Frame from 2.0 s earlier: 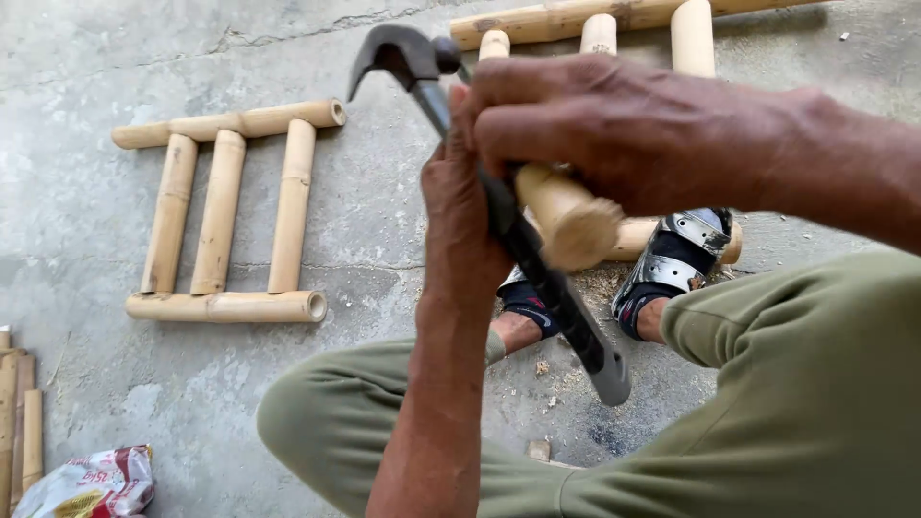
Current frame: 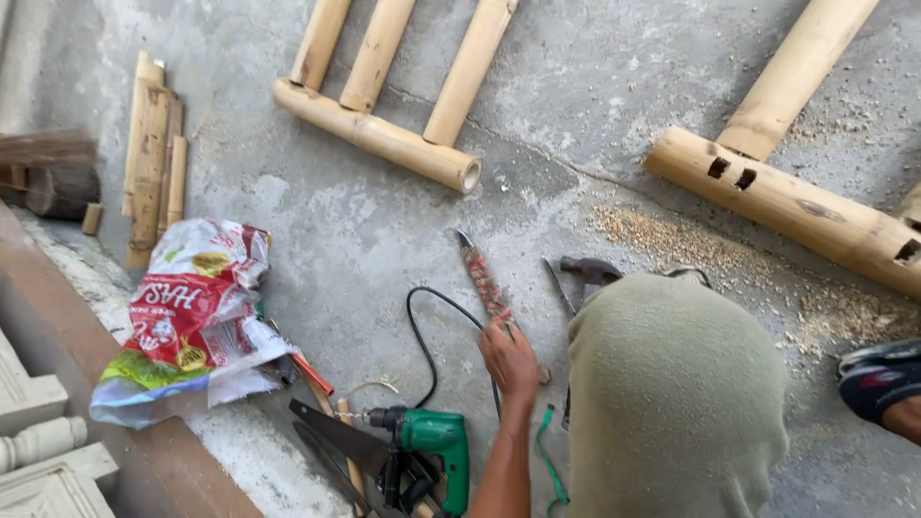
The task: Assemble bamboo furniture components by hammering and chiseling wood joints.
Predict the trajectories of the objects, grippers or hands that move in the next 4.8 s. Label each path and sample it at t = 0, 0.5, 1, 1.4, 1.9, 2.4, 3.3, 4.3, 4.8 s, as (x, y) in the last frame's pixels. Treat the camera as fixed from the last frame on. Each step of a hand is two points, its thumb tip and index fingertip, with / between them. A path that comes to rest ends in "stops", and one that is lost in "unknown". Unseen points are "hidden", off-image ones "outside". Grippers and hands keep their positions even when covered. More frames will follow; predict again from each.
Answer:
long-handled carving knife with red wrapping: (498, 309) (457, 282) (614, 293) (847, 309) (841, 318) (888, 308) outside outside outside
left hand: (515, 326)/(502, 321) (425, 338)/(408, 317) unknown

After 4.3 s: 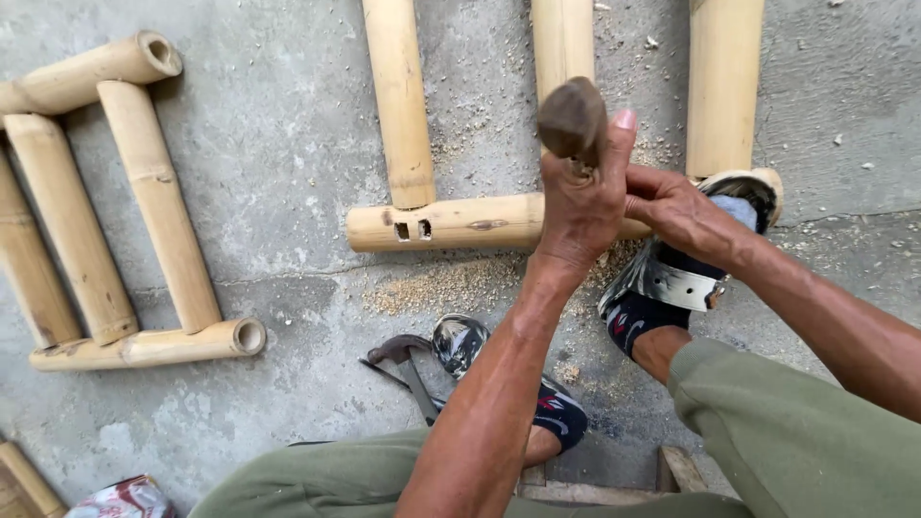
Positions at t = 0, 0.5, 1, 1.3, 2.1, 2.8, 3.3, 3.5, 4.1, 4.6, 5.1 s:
long-handled carving knife with red wrapping: (583, 158) (636, 162) (542, 143) (525, 169) (659, 286) (626, 368) (614, 379) (600, 365) (610, 346) (595, 349) (598, 308)
left hand: (622, 132)/(622, 157) (665, 155)/(662, 168) (574, 99)/(588, 147) (548, 120)/(570, 160) (599, 278)/(579, 226) (622, 312)/(619, 311) (628, 328)/(622, 295) (622, 315)/(622, 284) (620, 293)/(623, 275) (621, 312)/(626, 283) (598, 262)/(604, 262)
right hand: (607, 199)/(591, 185) (607, 213)/(605, 210) (570, 195)/(563, 186) (576, 192)/(564, 192) (602, 249)/(593, 227) (622, 306)/(607, 279) (594, 297)/(627, 210) (596, 282)/(625, 218) (593, 271)/(623, 219) (604, 276)/(634, 211) (602, 246)/(633, 211)

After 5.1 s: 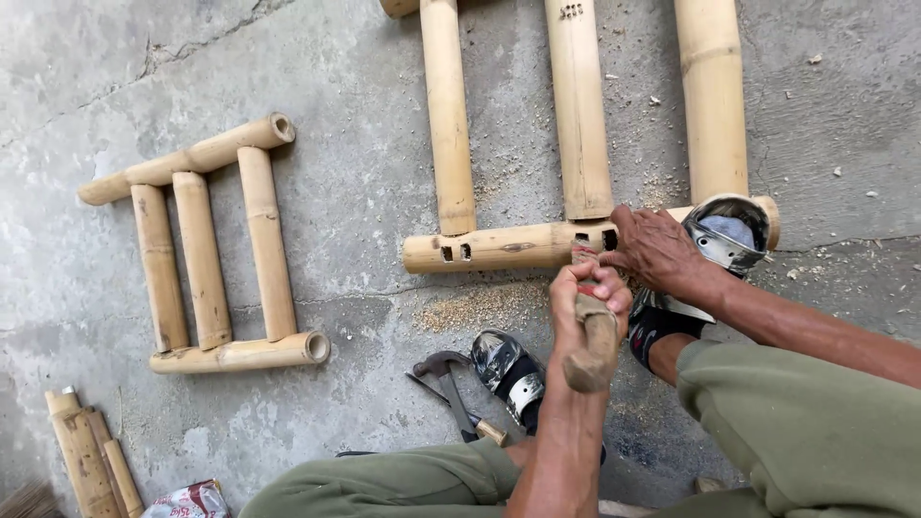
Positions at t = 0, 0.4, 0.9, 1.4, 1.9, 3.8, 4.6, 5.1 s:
long-handled carving knife with red wrapping: (591, 309) (585, 331) (483, 346) (229, 433) (368, 396) stops
large bamboo frame with mortise holes: (578, 98) (578, 98) (578, 98) (578, 98) (578, 98) (578, 98) (570, 37) (573, 28)
left hand: (584, 261)/(592, 264) (597, 282)/(600, 277) (514, 304)/(517, 281) (269, 413)/(224, 395) (412, 406)/(396, 400) (436, 297)/(448, 302) (457, 166)/(438, 180) (473, 173)/(451, 192)
right hand: (598, 257)/(625, 227) (590, 274)/(622, 230) (611, 247)/(624, 228) (615, 266)/(602, 244) (660, 242)/(666, 236) outside (572, 101)/(610, 86) (563, 57)/(600, 59)

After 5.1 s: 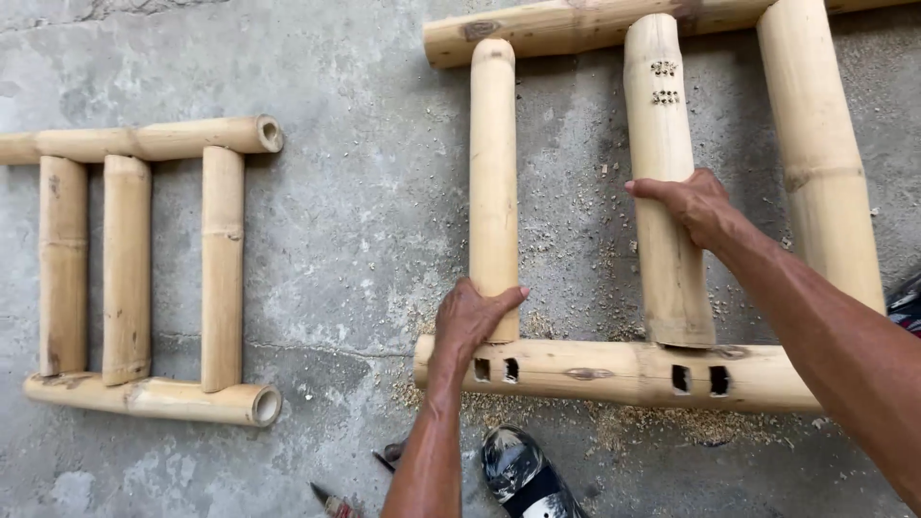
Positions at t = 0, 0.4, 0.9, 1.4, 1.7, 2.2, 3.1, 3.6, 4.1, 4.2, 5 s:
claw hammer with grey and black handle: (393, 453) (393, 453) (393, 453) (393, 453) (447, 450) (374, 510) outside (278, 464) (434, 273) (440, 269) (502, 415)
chisel with pale wooden handle: (384, 462) (384, 462) (384, 462) (384, 462) (437, 463) outside outside (293, 469) (438, 247) (459, 239) (615, 151)
large bamboo frame with mortise holes: (665, 180) (660, 222) (625, 258) (653, 271) (639, 283) (635, 265) (655, 260) stops
left hand: (528, 295)/(488, 296) (576, 387)/(542, 394) (676, 494)/(638, 474) (244, 482)/(261, 489) (443, 469)/(446, 476) unknown
right hand: (635, 193)/(663, 199) (634, 236)/(670, 224) (614, 285)/(634, 244) (663, 304)/(681, 254) (574, 368)/(582, 332) (574, 441)/(573, 383) (637, 355)/(639, 251) (677, 312)/(671, 269) (426, 245)/(401, 224) (438, 224)/(423, 222) (557, 173)/(586, 167)

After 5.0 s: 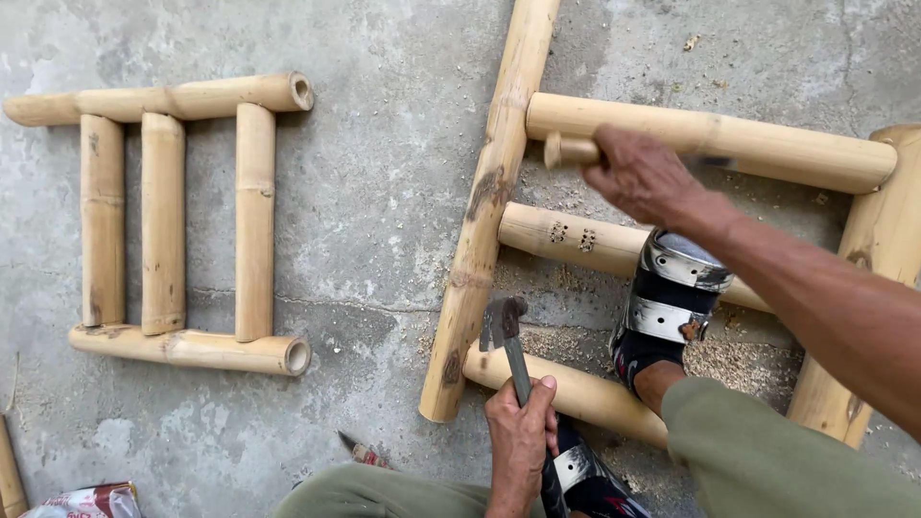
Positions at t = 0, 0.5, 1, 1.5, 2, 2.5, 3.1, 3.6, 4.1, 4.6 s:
claw hammer with grey and black handle: (528, 407) (535, 412) (540, 407) (547, 399) (548, 398) (547, 398) (569, 269) (577, 270) (514, 328) (507, 281)
chisel with pale wooden handle: (633, 154) (655, 158) (582, 159) (578, 167) (576, 167) (578, 165) hidden hidden (585, 173) (574, 175)
left hand: (549, 378)/(550, 391) (557, 379)/(554, 400) (563, 383)/(559, 402) (570, 373)/(565, 385) (570, 371)/(564, 384) (570, 372)/(565, 385) (598, 244)/(586, 269) (645, 250)/(592, 271) (518, 308)/(526, 344) (512, 263)/(516, 295)
right hand: (579, 179)/(607, 173) (616, 128)/(635, 146) (548, 160)/(560, 174) (534, 181)/(551, 195) (533, 179)/(549, 196) (535, 178)/(554, 194) (572, 184)/(573, 196) (576, 186)/(602, 215) (541, 182)/(567, 198) (526, 196)/(534, 203)

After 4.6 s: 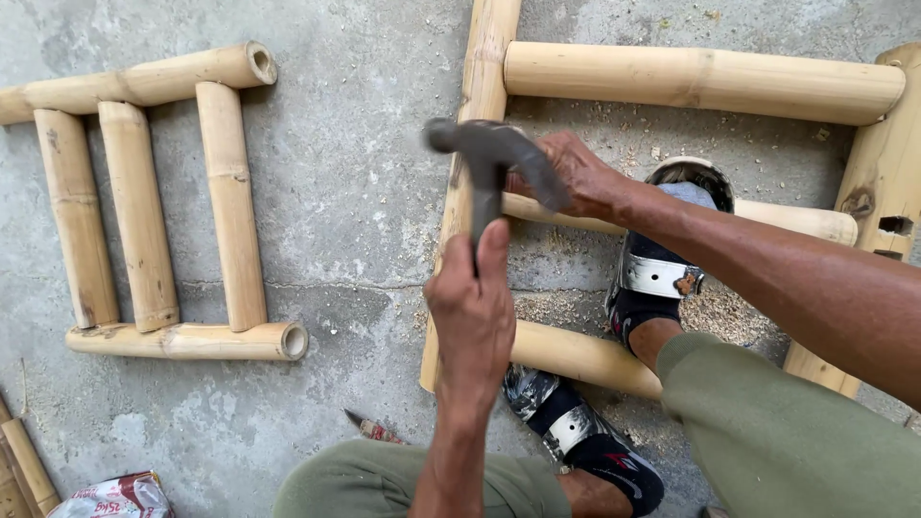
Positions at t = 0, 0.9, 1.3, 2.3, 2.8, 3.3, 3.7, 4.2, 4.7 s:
claw hammer with grey and black handle: (484, 259) (466, 292) (474, 288) (531, 263) (500, 356) (509, 351) stops
chisel with pale wooden handle: (554, 143) (534, 149) (547, 141) (562, 148) (571, 152) stops
left hand: (489, 240)/(497, 273) (462, 256)/(480, 289) (477, 268)/(492, 299) (554, 247)/(537, 265) (503, 327)/(516, 355) (515, 331)/(527, 357) (518, 335)/(533, 360) stops
right hand: (508, 167)/(518, 175) (495, 163)/(517, 173) (506, 160)/(525, 170) (525, 191)/(541, 187) (531, 169)/(561, 186) stops

